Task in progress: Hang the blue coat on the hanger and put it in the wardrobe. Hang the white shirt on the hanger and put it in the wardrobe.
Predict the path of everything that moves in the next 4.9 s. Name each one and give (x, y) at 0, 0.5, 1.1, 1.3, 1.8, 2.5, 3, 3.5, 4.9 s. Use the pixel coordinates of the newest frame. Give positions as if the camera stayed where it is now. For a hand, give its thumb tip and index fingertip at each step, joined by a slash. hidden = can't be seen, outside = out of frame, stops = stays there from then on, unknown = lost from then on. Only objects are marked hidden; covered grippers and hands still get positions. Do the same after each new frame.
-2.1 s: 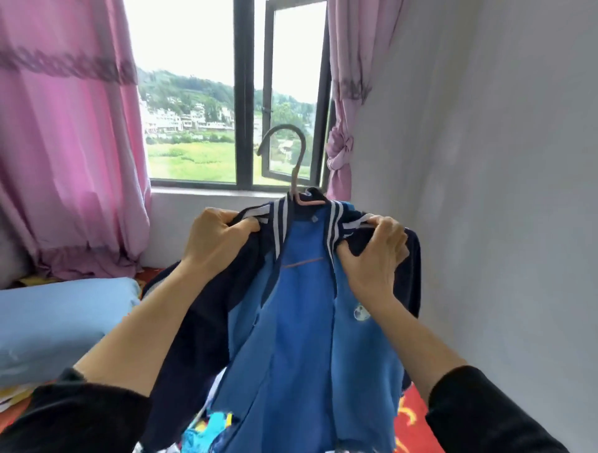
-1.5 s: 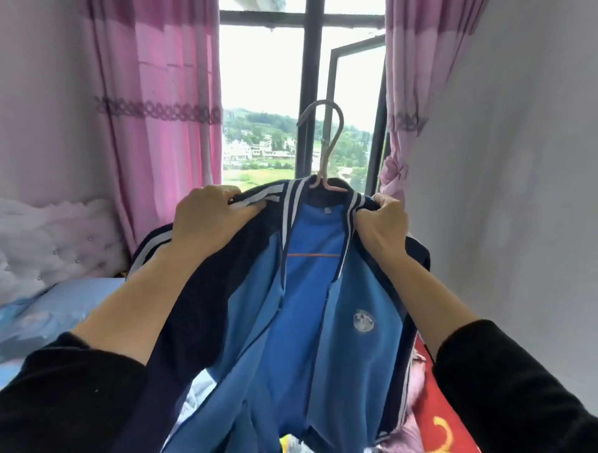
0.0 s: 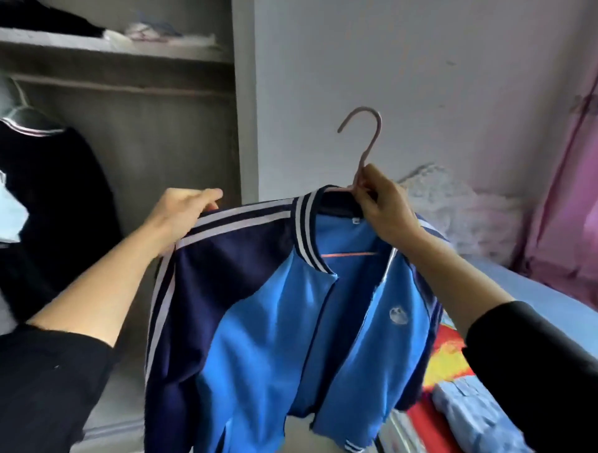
blue jacket with striped navy sleeves: (294, 322) (209, 299) (175, 231) (156, 215) (108, 158) (61, 160) (54, 161) (54, 161) hidden
pink hanger: (353, 219) (205, 220) (155, 181) (139, 167) (93, 107) (53, 109) (45, 109) (45, 109) hidden
pink hanger: hidden hidden (238, 140) (238, 140) (238, 140) (238, 140) (238, 140) (238, 140) (209, 148)
left hand: (222, 189)/(220, 215) (179, 208)/(172, 217) (139, 170)/(143, 167) (118, 155)/(121, 148) (59, 100)/(55, 82) (32, 75)/(40, 69) (42, 76)/(44, 68) (147, 95)/(150, 81) (173, 107)/(167, 84)
right hand: (356, 184)/(364, 188) (203, 200)/(213, 204) (148, 167)/(153, 167) (137, 158)/(138, 157) (98, 106)/(96, 105) (52, 103)/(51, 106) (73, 107)/(74, 102) (174, 121)/(176, 117) (194, 116)/(197, 122)

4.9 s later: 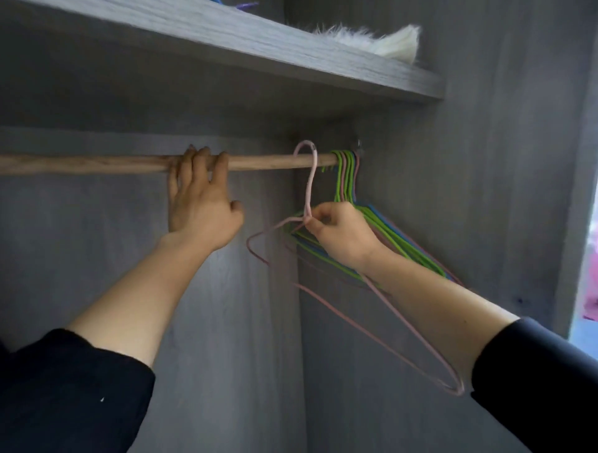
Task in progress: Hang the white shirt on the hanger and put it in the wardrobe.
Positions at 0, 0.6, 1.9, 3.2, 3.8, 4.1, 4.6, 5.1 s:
pink hanger: (341, 280) outside hidden hidden hidden hidden hidden hidden
left hand: (236, 202)/(221, 151) outside/(439, 440) unknown
right hand: (306, 216)/(306, 227) outside unknown

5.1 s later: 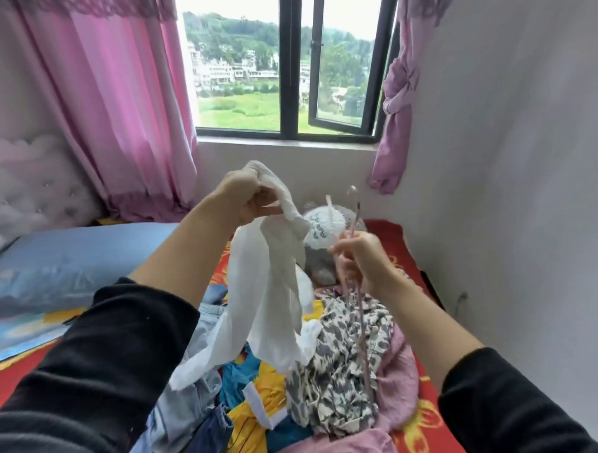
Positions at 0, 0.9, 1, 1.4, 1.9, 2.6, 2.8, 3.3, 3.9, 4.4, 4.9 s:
pink hanger: (356, 280) (334, 232) (332, 233) (332, 234) (350, 276) (328, 284) (328, 289) (365, 292) (339, 236) (379, 222) (387, 212)
white shirt: (266, 280) (291, 309) (292, 315) (298, 318) (287, 316) (287, 328) (291, 334) (276, 299) (283, 307) (312, 280) (304, 257)
left hand: (261, 193)/(278, 182) (299, 270)/(302, 231) (314, 285)/(309, 237) (321, 265)/(317, 255) (287, 245)/(303, 250) (269, 256)/(257, 262) (290, 272)/(293, 287) (268, 219)/(272, 229) (261, 257)/(262, 262) (270, 225)/(276, 227) (297, 187)/(274, 185)
right hand: (330, 255)/(342, 243) (315, 203)/(335, 218) (314, 206)/(330, 221) (317, 208)/(329, 216) (320, 265)/(328, 258) (310, 262)/(325, 261) (310, 263)/(322, 261) (342, 273)/(346, 272) (320, 216)/(325, 218) (371, 205)/(376, 208) (386, 192)/(388, 190)

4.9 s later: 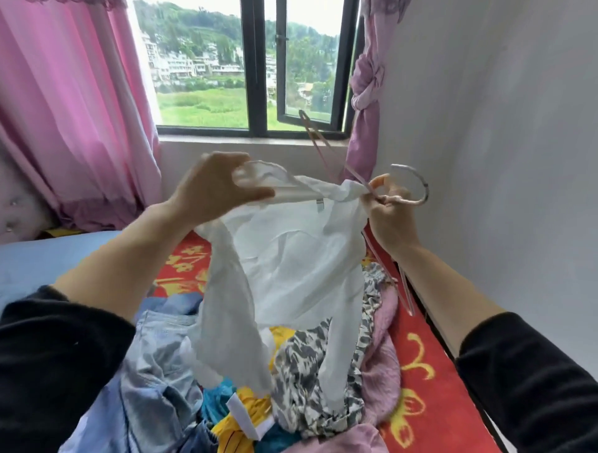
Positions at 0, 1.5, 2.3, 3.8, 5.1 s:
pink hanger: (366, 215) (310, 313) (293, 326) (269, 281) hidden
white shirt: (285, 266) (283, 344) (265, 346) (256, 344) hidden
left hand: (273, 194)/(248, 193) (287, 276)/(283, 267) (262, 282)/(252, 290) (221, 258)/(220, 267) unknown
right hand: (365, 194)/(367, 192) (300, 282)/(298, 291) (292, 300)/(288, 305) (326, 277)/(330, 276) unknown

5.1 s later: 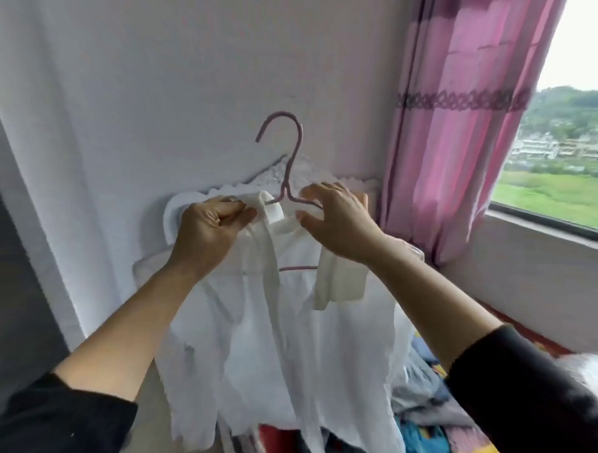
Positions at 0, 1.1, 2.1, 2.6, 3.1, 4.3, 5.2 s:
pink hanger: (288, 229) outside outside outside outside outside outside
white shirt: (285, 322) outside outside outside outside outside outside
left hand: (255, 211)/(257, 196) outside outside outside outside outside outside
right hand: (297, 206)/(298, 195) outside outside outside outside outside outside

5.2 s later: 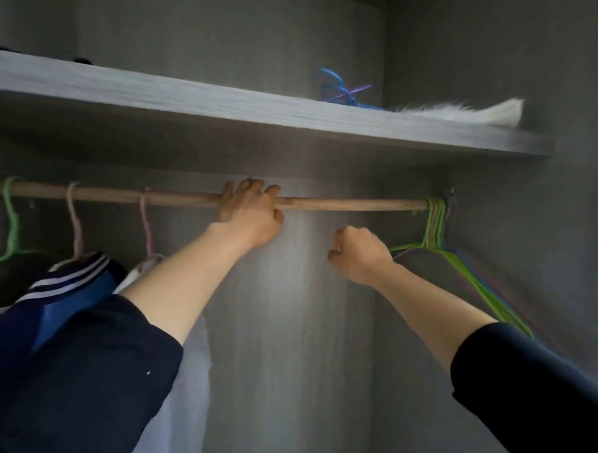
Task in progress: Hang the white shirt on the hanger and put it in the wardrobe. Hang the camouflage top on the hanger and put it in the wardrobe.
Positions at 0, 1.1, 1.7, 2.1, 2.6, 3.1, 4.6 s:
green hanger: (448, 276) (429, 275) outside hidden hidden hidden hidden
left hand: (277, 207)/(277, 183) (353, 235)/(351, 191) (414, 387)/(397, 339) outside unknown
right hand: (335, 250)/(340, 251) (421, 231)/(426, 244) (507, 415)/outside unknown

